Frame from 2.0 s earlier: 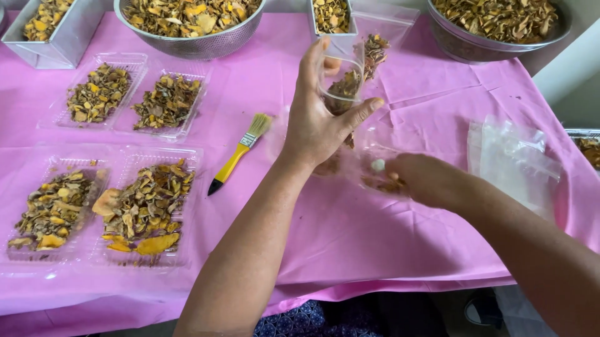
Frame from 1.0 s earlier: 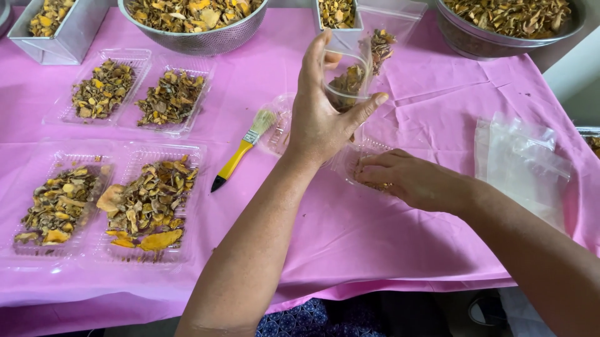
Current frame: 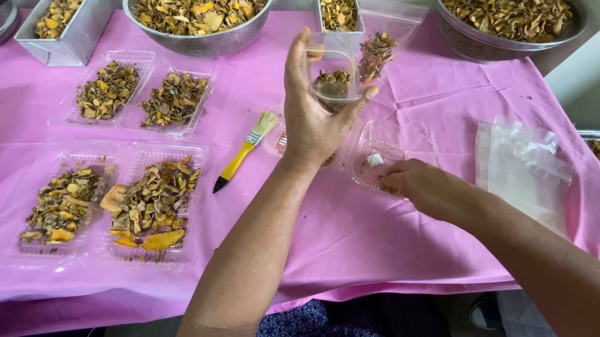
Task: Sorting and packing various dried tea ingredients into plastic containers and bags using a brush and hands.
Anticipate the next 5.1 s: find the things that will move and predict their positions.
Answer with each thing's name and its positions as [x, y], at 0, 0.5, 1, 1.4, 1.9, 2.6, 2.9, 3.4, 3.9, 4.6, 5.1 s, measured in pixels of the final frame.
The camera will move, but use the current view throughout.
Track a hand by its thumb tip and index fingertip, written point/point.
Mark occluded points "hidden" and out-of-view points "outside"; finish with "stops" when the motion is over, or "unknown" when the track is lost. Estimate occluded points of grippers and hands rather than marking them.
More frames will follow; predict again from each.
clear zip bag of dried tea pieces: [334, 86] [344, 93] [358, 101] [363, 111] stops
left hand: [373, 93]/[302, 36] [387, 104]/[317, 37] [390, 120]/[348, 51] [382, 135]/[359, 61] [383, 136]/[366, 70] [390, 131]/[359, 61] [387, 128]/[355, 59] [386, 129]/[355, 58] [385, 128]/[354, 61] [386, 130]/[357, 62] [381, 125]/[358, 59]
right hand: [411, 188]/[375, 180] [423, 186]/[380, 183] [405, 185]/[414, 194] [411, 153]/[408, 149] [377, 94]/[376, 85] [395, 168]/[377, 161] [405, 168]/[405, 180] [423, 195]/[423, 209] [406, 172]/[400, 166] [390, 183]/[379, 184] [391, 191]/[387, 187]

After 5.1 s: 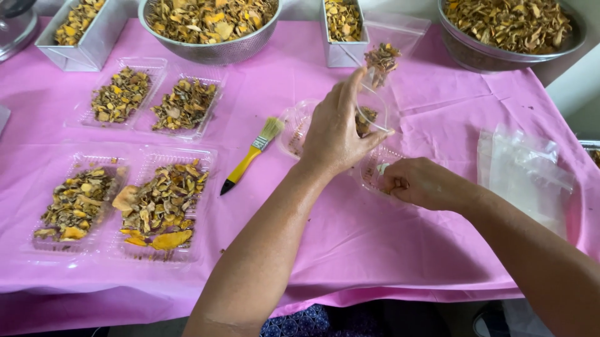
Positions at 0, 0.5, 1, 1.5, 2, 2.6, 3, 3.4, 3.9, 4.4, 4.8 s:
left hand: [385, 131]/[363, 66] [390, 134]/[364, 71] [390, 132]/[363, 68] [388, 135]/[360, 71] [393, 135]/[364, 71] [394, 135]/[363, 70] [400, 140]/[364, 70] [392, 136]/[365, 73] stops
right hand: [394, 195]/[390, 191] [398, 90]/[399, 78] [419, 101]/[414, 87] [431, 189]/[415, 191] [410, 182]/[409, 190] [395, 192]/[395, 200] [418, 137]/[414, 133] [391, 91]/[385, 87] [420, 198]/[400, 182] [415, 195]/[410, 203] [412, 195]/[414, 197]

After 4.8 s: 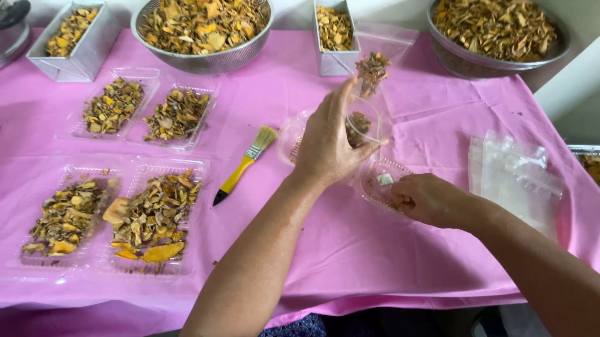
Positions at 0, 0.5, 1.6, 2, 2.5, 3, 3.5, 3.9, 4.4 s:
clear zip bag of dried tea pieces: [361, 125] [362, 126] [383, 106] [382, 92] [383, 109] [384, 101] [375, 116] [385, 114] [377, 114]
left hand: [383, 144]/[351, 76] [384, 144]/[355, 84] [361, 112]/[365, 91] [403, 155]/[336, 70] [385, 154]/[375, 102] [406, 163]/[347, 74] [383, 147]/[364, 100] [404, 165]/[362, 79] [375, 148]/[358, 92]
right hand: [405, 203]/[407, 205] [388, 105]/[381, 99] [422, 76]/[409, 68] [416, 72]/[419, 64] [413, 81]/[423, 100] [422, 79]/[420, 100] [396, 119]/[396, 119] [415, 114]/[412, 123] [414, 135]/[414, 141]

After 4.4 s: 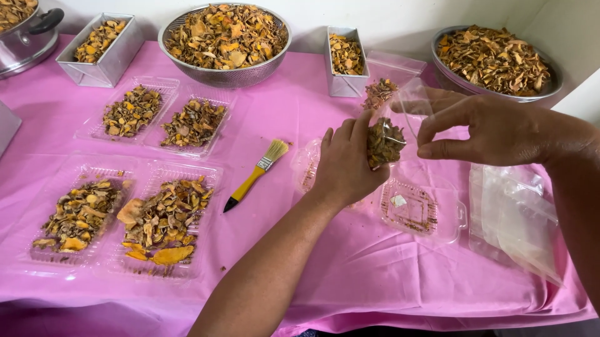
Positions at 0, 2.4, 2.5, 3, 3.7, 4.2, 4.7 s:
clear zip bag of dried tea pieces: [389, 135] [388, 129] [390, 128] [411, 131] [407, 135] [404, 141] [396, 136]
left hand: [385, 166]/[371, 114] [384, 139]/[370, 106] [386, 142]/[372, 103] [393, 112]/[391, 95] [406, 100]/[403, 98] [403, 114]/[400, 111] [396, 113]/[397, 107]
right hand: [424, 156]/[423, 162] [460, 260]/[507, 216] [446, 220]/[495, 172] [428, 93]/[430, 88] [425, 104]/[427, 102] [412, 118]/[413, 113] [402, 118]/[398, 113]

